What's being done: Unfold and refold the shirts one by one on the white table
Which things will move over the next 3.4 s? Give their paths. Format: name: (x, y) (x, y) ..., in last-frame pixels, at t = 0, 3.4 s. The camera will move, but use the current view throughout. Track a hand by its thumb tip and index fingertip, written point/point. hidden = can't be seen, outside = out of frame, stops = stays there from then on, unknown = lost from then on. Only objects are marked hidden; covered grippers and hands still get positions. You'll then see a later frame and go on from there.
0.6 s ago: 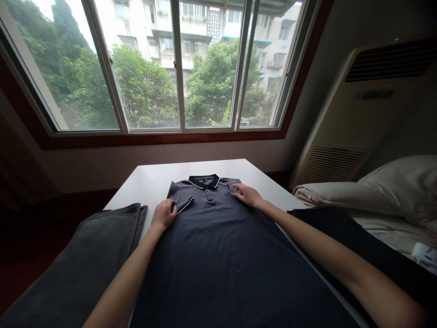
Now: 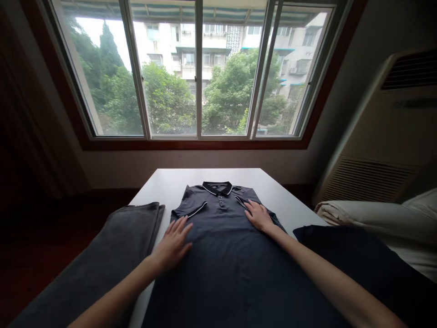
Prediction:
navy polo shirt: (225, 251) (235, 262)
left hand: (187, 243)/(191, 226) (273, 209)/(268, 204)

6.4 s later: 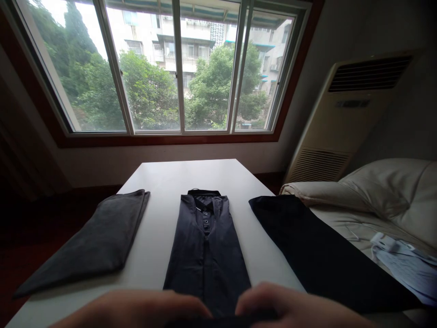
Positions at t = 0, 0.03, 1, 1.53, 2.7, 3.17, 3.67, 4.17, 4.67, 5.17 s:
navy polo shirt: (207, 258) (207, 259) (206, 222) (206, 219) (335, 246) (283, 210) stops
gray printed T-shirt: (96, 241) (96, 241) (96, 241) (96, 241) (96, 241) (97, 239) (141, 229) (170, 222) (189, 198) (185, 186)

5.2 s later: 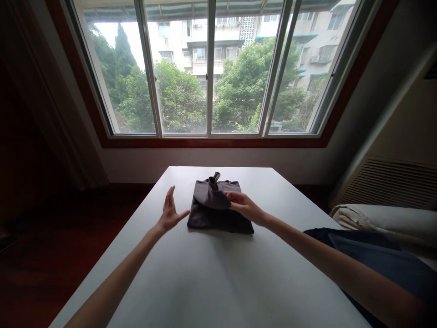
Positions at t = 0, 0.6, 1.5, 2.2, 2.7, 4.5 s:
gray printed T-shirt: (218, 206) (231, 269) (220, 322) (217, 254) (207, 253) (223, 245)
left hand: (189, 210)/(174, 188) (257, 292)/(256, 253) unknown
right hand: (227, 207)/(228, 207) outside outside (219, 222)/(220, 211) (223, 212)/(218, 209) (330, 213)/(337, 206)

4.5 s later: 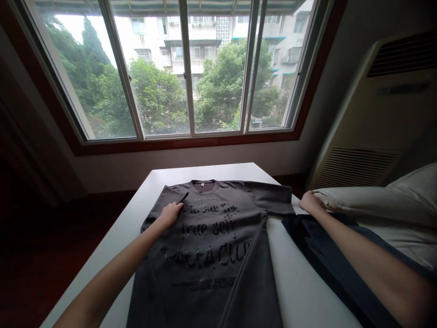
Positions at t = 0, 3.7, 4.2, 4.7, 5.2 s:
left hand: (175, 210)/(183, 206) (172, 210)/(172, 208) (168, 205)/(173, 204) stops
right hand: (301, 199)/(307, 192) (284, 224)/(286, 229) unknown

